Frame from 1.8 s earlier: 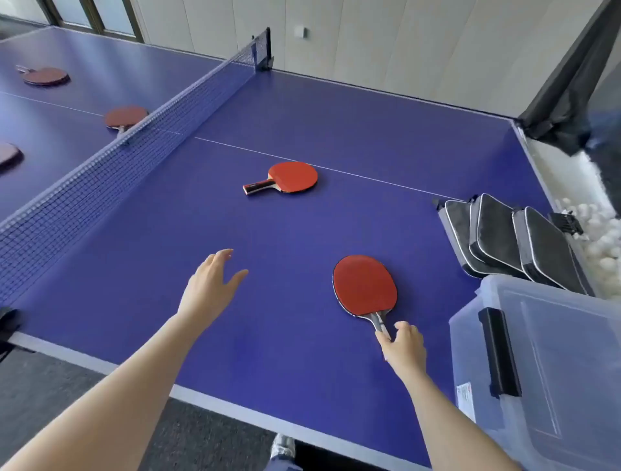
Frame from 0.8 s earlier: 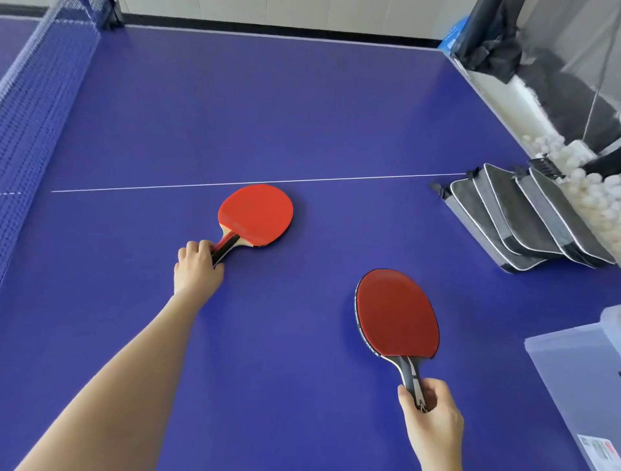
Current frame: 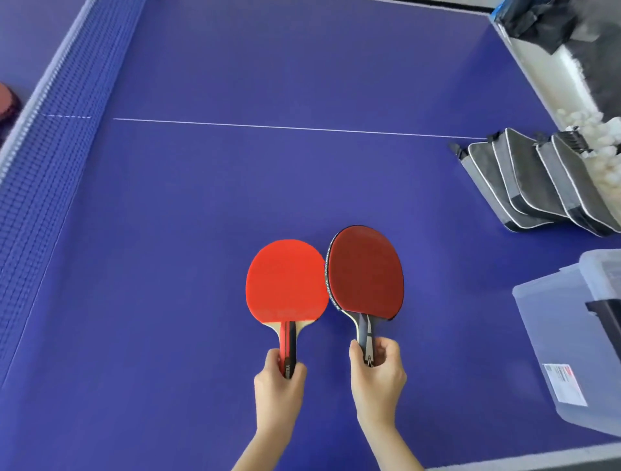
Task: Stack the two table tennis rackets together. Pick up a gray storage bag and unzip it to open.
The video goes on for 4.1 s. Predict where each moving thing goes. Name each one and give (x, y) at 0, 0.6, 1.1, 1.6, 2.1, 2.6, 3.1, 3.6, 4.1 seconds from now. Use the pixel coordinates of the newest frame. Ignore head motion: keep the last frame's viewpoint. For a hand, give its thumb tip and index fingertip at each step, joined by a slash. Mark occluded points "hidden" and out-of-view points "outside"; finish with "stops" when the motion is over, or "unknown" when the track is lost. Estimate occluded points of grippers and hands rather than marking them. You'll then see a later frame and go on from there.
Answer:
dark red racket with gray handle: (365, 278) (298, 304) (291, 308) (276, 317) (144, 336) (110, 341) (108, 344) (93, 330) (93, 330)
bright red racket with red-black handle: (287, 286) (264, 335) (288, 327) (279, 331) (130, 355) (89, 357) (88, 360) (95, 357) (95, 357)
left hand: (296, 367)/(287, 377) (290, 376)/(313, 393) (312, 377)/(305, 373) (292, 396)/(284, 389) (117, 438)/(116, 429) (54, 440)/(53, 431) (51, 446)/(17, 420) (171, 401)/(161, 336) (480, 412)/(457, 330)
right hand: (353, 343)/(365, 347) (299, 378)/(315, 381) (319, 367)/(314, 378) (309, 326)/(314, 320) (159, 347)/(177, 336) (104, 359)/(124, 353) (104, 379)/(139, 353) (215, 387)/(238, 333) (564, 467)/(597, 405)

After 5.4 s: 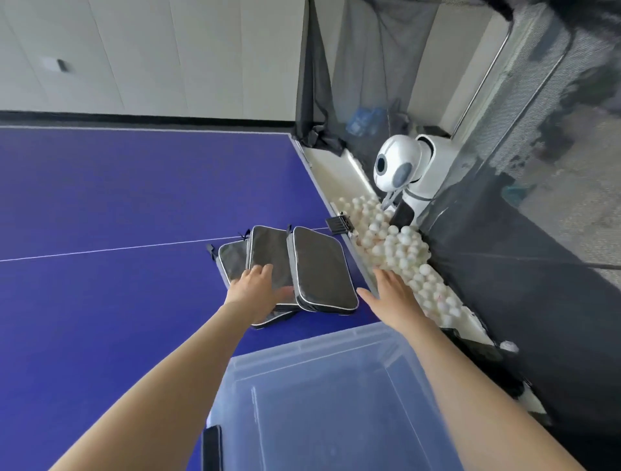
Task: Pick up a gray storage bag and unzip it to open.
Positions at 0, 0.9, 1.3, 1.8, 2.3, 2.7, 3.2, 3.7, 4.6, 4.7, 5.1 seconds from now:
gray zippered storage bag: (322, 269) (320, 272) (303, 249) (125, 273) hidden hidden outside outside outside outside outside
left hand: (293, 285)/(270, 266) (308, 261)/(286, 257) (285, 246)/(263, 241) (68, 285)/(32, 278) unknown
right hand: (360, 285)/(374, 270) (336, 269)/(344, 270) (325, 241)/(333, 232) (174, 250)/(190, 222) outside unknown

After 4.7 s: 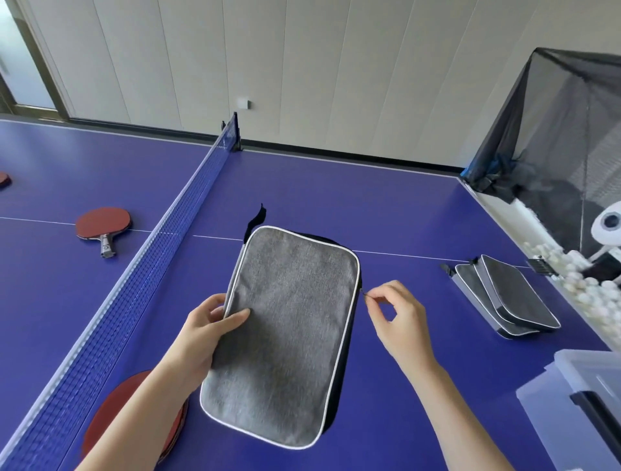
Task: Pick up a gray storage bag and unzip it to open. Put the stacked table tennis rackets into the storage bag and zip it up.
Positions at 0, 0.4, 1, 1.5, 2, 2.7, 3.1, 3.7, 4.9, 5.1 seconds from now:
dark red racket with gray handle: (121, 410) (121, 410) (121, 410) (121, 410) (121, 410) (121, 410) (121, 410) (121, 410) (121, 410) (145, 428)
gray zippered storage bag: (282, 335) (293, 305) (320, 301) (311, 325) (337, 393) (366, 396) (354, 424) (351, 439) stops
left hand: (250, 314)/(247, 305) (258, 296)/(251, 293) (291, 306)/(279, 316) (285, 330)/(272, 334) (307, 380)/(276, 364) (362, 386)/(345, 357) (260, 416)/(262, 392) (264, 430)/(258, 409) outside outside
right hand: (370, 298)/(370, 303) (369, 351)/(370, 353) (340, 398)/(337, 397) (386, 386)/(382, 391) (384, 389)/(367, 390) (388, 398)/(377, 389) (441, 424)/(447, 438) (435, 443)/(442, 446) (180, 419)/(198, 405) (166, 415)/(184, 410)

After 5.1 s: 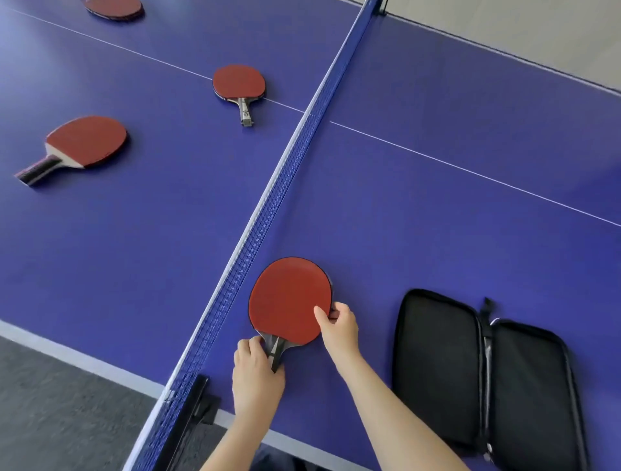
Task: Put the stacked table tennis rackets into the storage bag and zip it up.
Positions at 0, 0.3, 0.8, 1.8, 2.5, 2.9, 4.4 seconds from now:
dark red racket with gray handle: (289, 306) (291, 303) (371, 301) (552, 379) (556, 382) (568, 385) hidden
bright red racket with red-black handle: (290, 311) (292, 308) (369, 305) (545, 382) (548, 385) (559, 387) hidden
gray zippered storage bag: (486, 383) (486, 383) (486, 383) (486, 383) (486, 383) (486, 383) (601, 411)
left hand: (279, 366)/(265, 349) (270, 364)/(268, 352) (337, 356)/(337, 347) (539, 441)/(532, 429) (551, 457)/(524, 429) outside/(574, 460) outside
right hand: (317, 305)/(327, 304) (315, 306)/(327, 302) (395, 311)/(410, 306) (575, 383)/(575, 375) (583, 392)/(583, 383) (558, 445)/(551, 428) outside/(619, 403)

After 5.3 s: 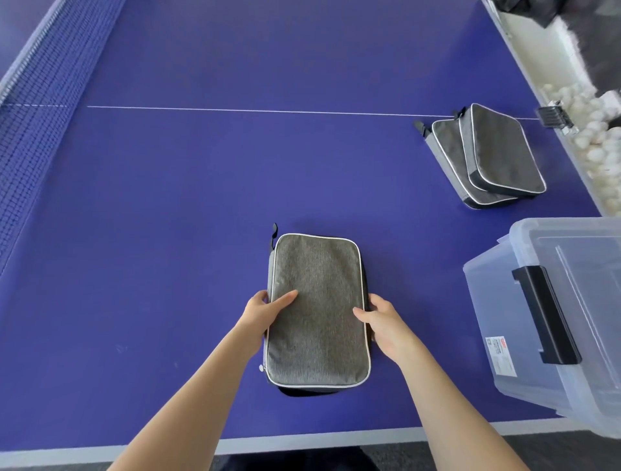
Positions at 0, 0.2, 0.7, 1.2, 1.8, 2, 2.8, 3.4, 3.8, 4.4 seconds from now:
gray zippered storage bag: (317, 311) (322, 310) (306, 303) (255, 259) (228, 247) (226, 251) (252, 270) (269, 312) (264, 322) (258, 318)
left hand: (296, 291)/(283, 294) (300, 291)/(286, 286) (281, 285)/(260, 280) (233, 253)/(210, 267) (214, 243)/(192, 265) (213, 244)/(188, 267) (222, 256)/(205, 248) (243, 298)/(236, 259) (255, 311)/(247, 259) (272, 300)/(269, 251)
right hand: (353, 311)/(350, 299) (357, 307)/(354, 293) (343, 288)/(342, 275) (263, 345)/(283, 351) (275, 325)/(278, 338) (286, 326)/(290, 341) (340, 268)/(352, 278) (355, 239)/(363, 246) (355, 222)/(357, 221) (308, 208)/(306, 207)

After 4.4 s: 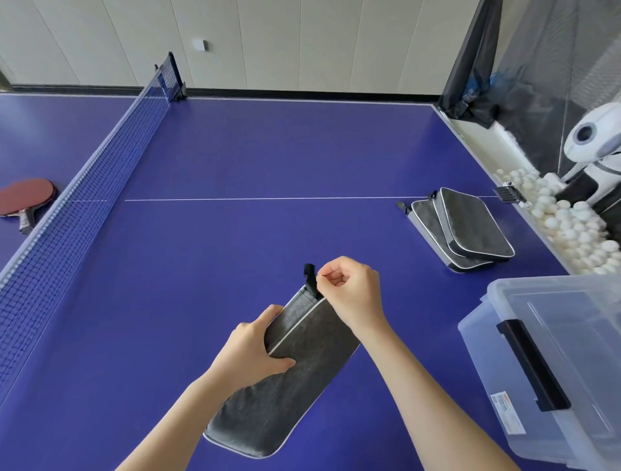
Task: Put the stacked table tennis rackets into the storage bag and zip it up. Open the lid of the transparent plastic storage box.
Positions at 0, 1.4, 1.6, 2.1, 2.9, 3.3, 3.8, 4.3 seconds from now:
gray zippered storage bag: (286, 374) (136, 429) (81, 429) (55, 424) (65, 406) (65, 406) (65, 406) hidden
left hand: (294, 360)/(291, 315) (105, 414)/(102, 393) (61, 408)/(54, 394) (45, 400)/(37, 392) (93, 394)/(89, 349) (187, 371)/(189, 321) (440, 436)/(425, 355) outside/(609, 389)
right hand: (322, 279)/(320, 278) (175, 381)/(198, 355) (120, 387)/(153, 363) (95, 394)/(119, 378) (138, 384)/(165, 342) (225, 374)/(247, 330) (475, 463)/(503, 407) outside

